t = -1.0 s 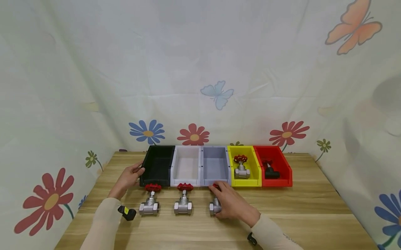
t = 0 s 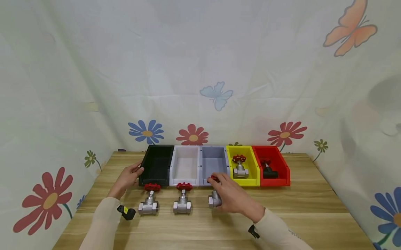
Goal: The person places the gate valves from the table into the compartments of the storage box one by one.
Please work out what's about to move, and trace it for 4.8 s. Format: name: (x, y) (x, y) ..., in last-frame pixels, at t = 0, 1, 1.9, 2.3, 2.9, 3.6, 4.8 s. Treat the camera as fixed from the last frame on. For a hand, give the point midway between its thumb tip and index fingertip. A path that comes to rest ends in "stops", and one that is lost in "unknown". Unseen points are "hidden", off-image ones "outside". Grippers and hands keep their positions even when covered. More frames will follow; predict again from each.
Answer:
silver gate valve with red handwheel: (216, 194) (216, 175) (215, 163) (214, 161) (213, 160) (213, 164) (210, 166)
right hand: (206, 192) (207, 175) (207, 164) (206, 161) (204, 160) (205, 162) (203, 165)

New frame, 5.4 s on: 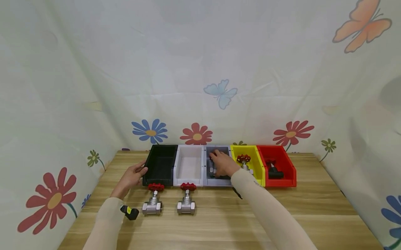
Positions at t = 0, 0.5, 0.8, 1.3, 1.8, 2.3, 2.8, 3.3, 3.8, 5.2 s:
right hand: (207, 164) (206, 162) (206, 161) (210, 158) (218, 155) (230, 153) (245, 152) (259, 151) (269, 154) (283, 159)

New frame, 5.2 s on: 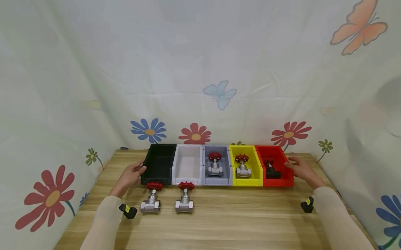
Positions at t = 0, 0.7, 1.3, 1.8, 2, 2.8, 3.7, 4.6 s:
left hand: (143, 162) (143, 162) (143, 161) (143, 161) (143, 161) (141, 161) (163, 167) (182, 182)

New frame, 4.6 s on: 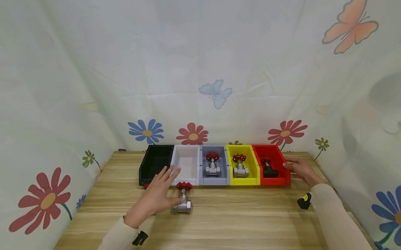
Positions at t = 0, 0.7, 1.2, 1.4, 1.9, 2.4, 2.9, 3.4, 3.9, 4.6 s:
left hand: (179, 182) (187, 194) (187, 198) (187, 198) (187, 196) (186, 196) (185, 196) (184, 196) (184, 198) (185, 192)

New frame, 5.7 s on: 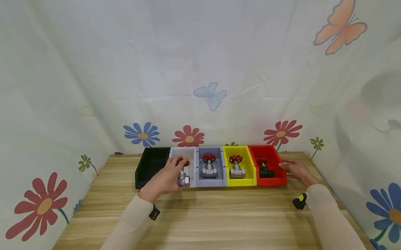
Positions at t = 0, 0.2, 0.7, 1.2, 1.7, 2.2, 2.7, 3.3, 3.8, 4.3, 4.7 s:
silver gate valve with red handwheel: (182, 172) (183, 171) (184, 166) (186, 163) (186, 164) stops
left hand: (183, 173) (183, 171) (184, 166) (186, 163) (186, 163) (186, 163) (186, 164) (186, 163) (186, 161) (187, 161) (189, 162)

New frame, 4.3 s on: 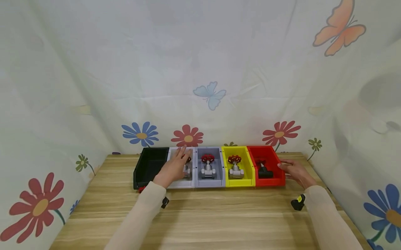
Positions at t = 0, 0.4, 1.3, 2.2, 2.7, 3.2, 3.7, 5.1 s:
left hand: (186, 161) (188, 163) (186, 170) (172, 183) unknown

